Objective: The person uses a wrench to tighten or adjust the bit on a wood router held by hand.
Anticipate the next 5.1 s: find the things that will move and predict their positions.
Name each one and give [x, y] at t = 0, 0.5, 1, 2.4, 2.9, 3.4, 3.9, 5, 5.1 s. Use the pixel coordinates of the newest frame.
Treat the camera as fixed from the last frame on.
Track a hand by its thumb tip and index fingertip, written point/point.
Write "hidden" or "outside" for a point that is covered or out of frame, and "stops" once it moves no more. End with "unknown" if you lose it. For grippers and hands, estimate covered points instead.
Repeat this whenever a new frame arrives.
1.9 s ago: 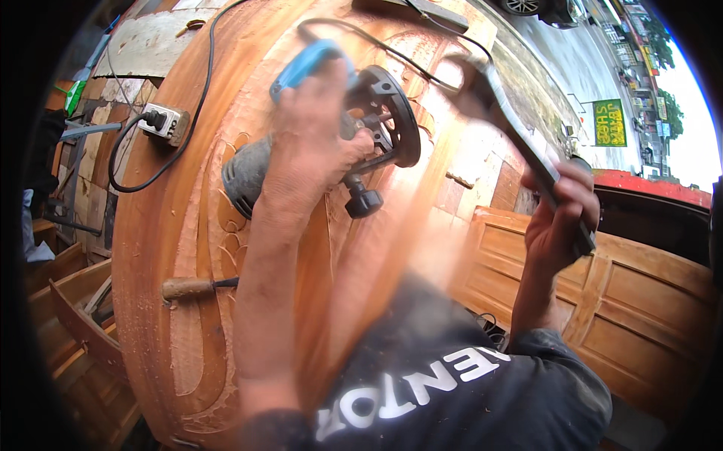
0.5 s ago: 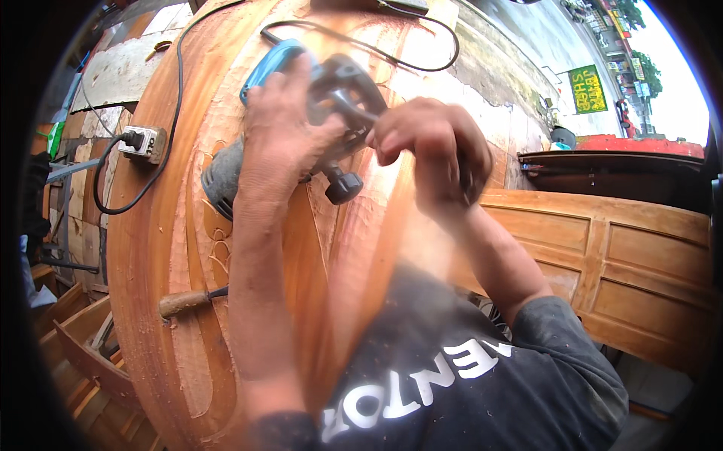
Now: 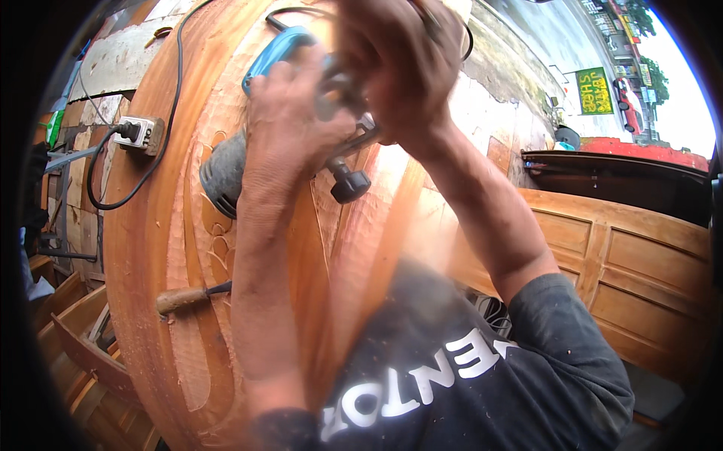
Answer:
metal adjustable wrench: [352, 70] [326, 50] [308, 38] [385, 128] [381, 118] [347, 90] hidden [382, 147] [369, 135]
left hand: [334, 114]/[314, 52] [340, 113]/[316, 47] [338, 112]/[308, 39] [342, 112]/[309, 34] [344, 117]/[309, 43] [344, 110]/[319, 40] [341, 112]/[323, 57] [339, 113]/[302, 36] [338, 112]/[303, 35]
right hand: outside/[330, 33] outside outside [507, 244]/[443, 198] [494, 166]/[445, 176] [376, 21]/[364, 57] outside [490, 266]/[430, 219] [480, 254]/[419, 205]

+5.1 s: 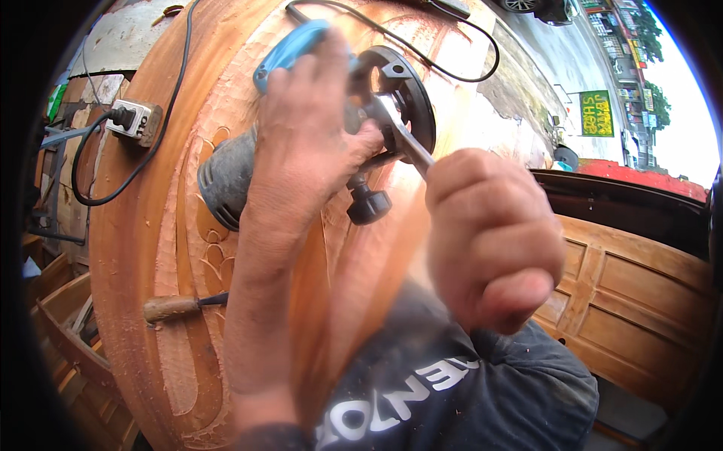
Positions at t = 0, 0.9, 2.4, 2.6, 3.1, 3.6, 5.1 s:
metal adjustable wrench: [425, 166] [463, 174] [445, 93] [428, 94] [388, 71] [365, 54] [437, 156]
left hand: [363, 121]/[338, 30] [370, 122]/[345, 38] [368, 122]/[355, 44] [366, 123]/[353, 61] [372, 125]/[354, 54] [373, 135]/[352, 58] [367, 122]/[341, 31]
right hand: [540, 321]/[465, 249] [504, 207]/[507, 198] [452, 68]/[454, 75] [421, 39]/[423, 35] outside outside/[358, 9] [567, 316]/[488, 267]

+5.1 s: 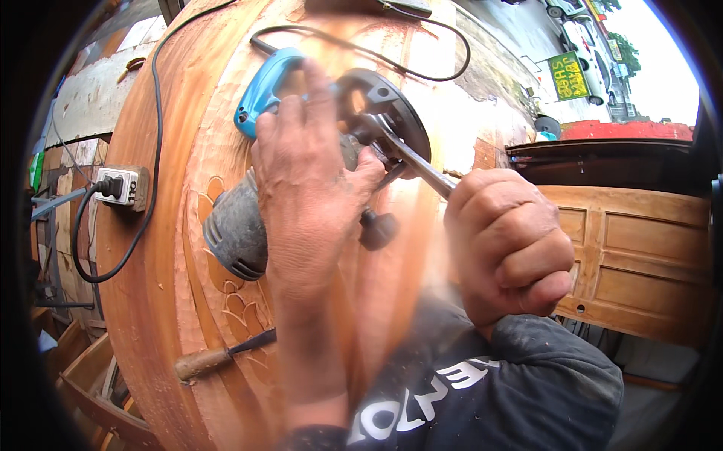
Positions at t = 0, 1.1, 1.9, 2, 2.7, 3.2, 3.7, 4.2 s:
metal adjustable wrench: [441, 183] [457, 178] [431, 135] [423, 129] [348, 90] [415, 91] [486, 165] [414, 177]
left hand: [358, 149]/[313, 61] [359, 152]/[328, 66] [352, 155]/[322, 73] [358, 152]/[329, 76] [356, 151]/[323, 70] [364, 159]/[314, 67] [360, 152]/[312, 59] [361, 146]/[316, 65]
right hand: [581, 309]/[504, 275] [619, 266]/[546, 261] [623, 126]/[567, 183] [613, 68]/[569, 136] outside outside/[524, 47] [683, 230]/[608, 252] [623, 327]/[515, 281]

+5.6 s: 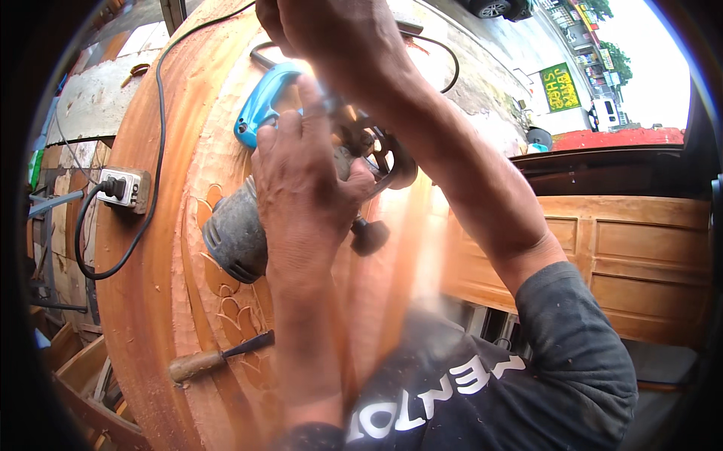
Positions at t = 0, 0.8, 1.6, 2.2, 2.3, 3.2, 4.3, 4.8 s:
wood router with blue handle: [307, 180] [316, 169] [290, 177] [302, 171] [301, 172] [299, 172] [301, 180] [296, 185]
metal adjustable wrench: [330, 96] [503, 139] [462, 124] [419, 148] [416, 148] [453, 141] stops
left hand: [351, 159]/[325, 100] [350, 146]/[336, 124] [328, 173]/[309, 140] [322, 178]/[308, 139] [320, 182]/[307, 140] [329, 178]/[318, 145] [333, 176]/[319, 145] [340, 161]/[332, 138]
right hand: outside/[248, 4] [579, 120]/[566, 142] [511, 83]/[504, 105] [446, 128]/[440, 138] [435, 133]/[433, 137] [362, 156]/[357, 139] [357, 152]/[352, 135] [365, 142]/[360, 126]

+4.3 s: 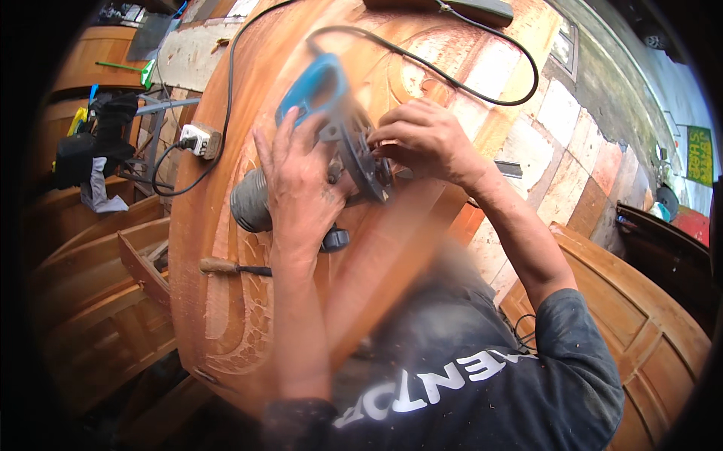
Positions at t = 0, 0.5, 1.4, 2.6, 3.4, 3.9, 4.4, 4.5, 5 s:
metal adjustable wrench: [497, 168] [497, 168] [497, 168] [466, 165] [449, 295] [419, 306] [399, 311] [387, 309] [335, 265]
left hand: [346, 170]/[336, 141] [358, 158]/[352, 136] [363, 158]/[354, 137] [330, 166]/[331, 145] [351, 157]/[344, 145] [347, 157]/[339, 143] [350, 156]/[335, 129] [348, 154]/[325, 116] [354, 153]/[325, 109]
right hand: [382, 152]/[372, 136] [401, 143]/[393, 127] [403, 144]/[393, 126] [513, 179]/[513, 172] [499, 347]/[490, 302] [463, 328]/[455, 288] [425, 304]/[422, 285] [410, 294]/[408, 281] [347, 237]/[351, 229]

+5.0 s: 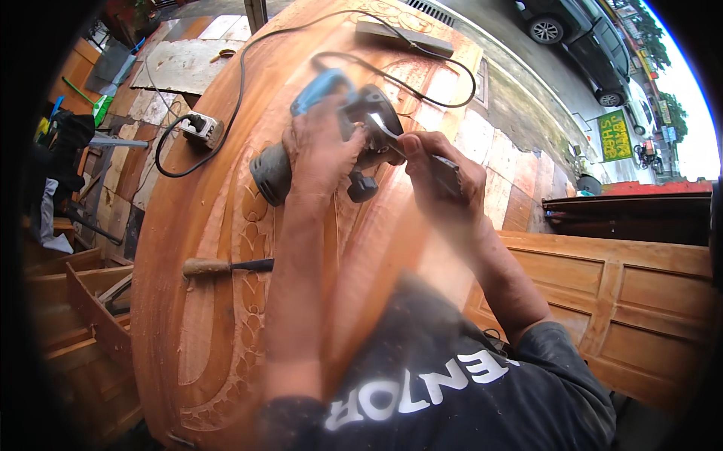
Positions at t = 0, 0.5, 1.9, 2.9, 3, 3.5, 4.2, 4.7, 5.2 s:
metal adjustable wrench: [412, 152] [400, 139] [373, 133] [356, 49] [339, 44] [333, 75] [344, 99] [346, 81] [381, 128]
left hand: [367, 130]/[343, 99] [364, 135]/[348, 103] [365, 141]/[349, 92] [361, 143]/[336, 86] [366, 140]/[338, 86] [370, 143]/[334, 89] [359, 145]/[332, 92] [365, 142]/[331, 87] [364, 143]/[342, 88]
right hand: [405, 148]/[406, 144] [409, 158]/[408, 148] [387, 163]/[380, 135] outside outside/[343, 19] [363, 43]/[346, 90] [306, 30]/[307, 62] [368, 42]/[359, 90] [449, 180]/[388, 157]

